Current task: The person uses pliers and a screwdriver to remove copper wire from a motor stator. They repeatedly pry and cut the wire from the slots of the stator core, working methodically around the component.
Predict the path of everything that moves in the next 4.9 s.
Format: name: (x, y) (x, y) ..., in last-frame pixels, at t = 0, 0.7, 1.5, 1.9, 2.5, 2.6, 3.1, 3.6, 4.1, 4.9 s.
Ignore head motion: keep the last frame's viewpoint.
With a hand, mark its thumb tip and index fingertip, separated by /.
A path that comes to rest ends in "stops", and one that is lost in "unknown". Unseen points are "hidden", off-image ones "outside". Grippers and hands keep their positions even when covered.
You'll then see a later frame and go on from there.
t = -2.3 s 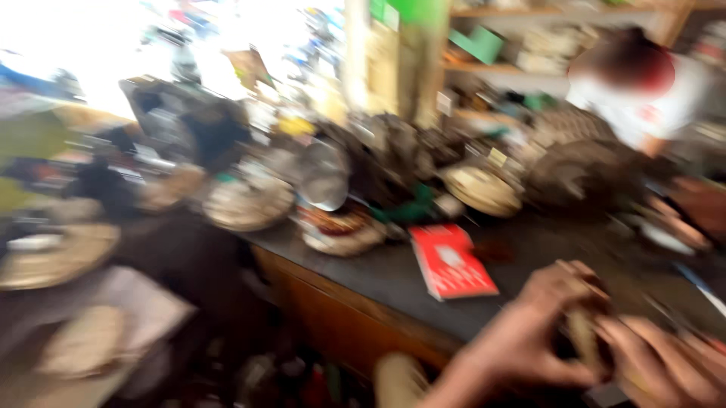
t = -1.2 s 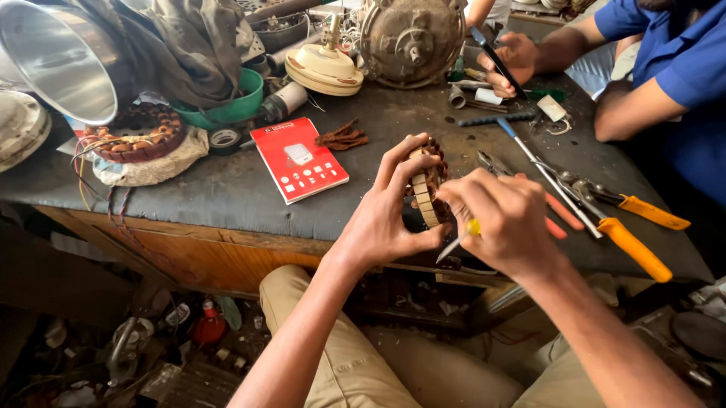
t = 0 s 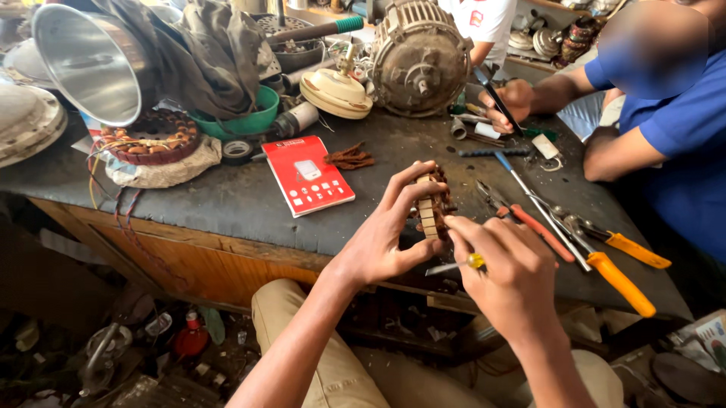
small motor stator with copper windings: (432, 209) (433, 214) (429, 199) (431, 195) (429, 192) (428, 192) (430, 194) (429, 194) (433, 195) (452, 205)
yellow-handled screwdriver: (467, 263) (466, 260) (460, 264) (461, 256) (452, 245) (451, 244) (442, 244) (436, 235) (469, 230) (459, 253)
left hand: (440, 248)/(441, 185) (422, 246)/(443, 189) (423, 231)/(421, 214) (423, 220)/(421, 199) (417, 208)/(418, 205) (418, 208)/(418, 204) (418, 209)/(418, 204) (420, 216)/(417, 204) (429, 220)/(421, 206) (432, 224)/(431, 214)
right hand: (455, 236)/(453, 218) (455, 238)/(452, 227) (454, 269)/(463, 251) (451, 258)/(464, 241) (447, 248)/(455, 230) (445, 248)/(453, 230) (435, 248)/(444, 233) (428, 239)/(435, 224) (444, 235)/(462, 216) (440, 246)/(456, 235)

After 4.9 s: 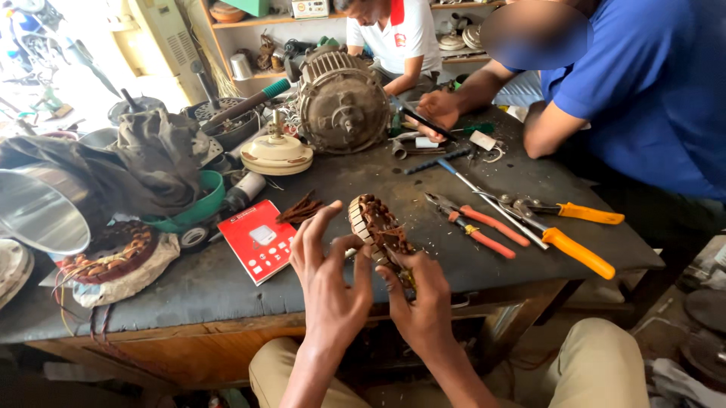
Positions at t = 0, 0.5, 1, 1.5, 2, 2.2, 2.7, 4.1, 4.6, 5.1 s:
small motor stator with copper windings: (377, 230) (378, 227) (373, 220) (368, 234) (368, 236) (371, 238) (370, 234) (361, 232) stops
yellow-handled screwdriver: (402, 272) (402, 269) (407, 264) (403, 256) (428, 225) (437, 234) (426, 254) (430, 228) (415, 282) (426, 258)
left hand: (364, 254)/(360, 245) (367, 239)/(359, 218) (368, 244)/(366, 237) (379, 261)/(371, 213) (373, 255)/(373, 221) (375, 256)/(374, 223) (386, 260)/(376, 223) (379, 255)/(380, 235) stops
right hand: (383, 270)/(394, 255) (381, 267)/(392, 253) (379, 248)/(377, 225) (379, 244)/(380, 237) (400, 214)/(401, 213) (407, 226)/(408, 226) (394, 249)/(407, 216) (401, 237)/(409, 252) (404, 251)/(378, 225) (399, 237)/(406, 245)

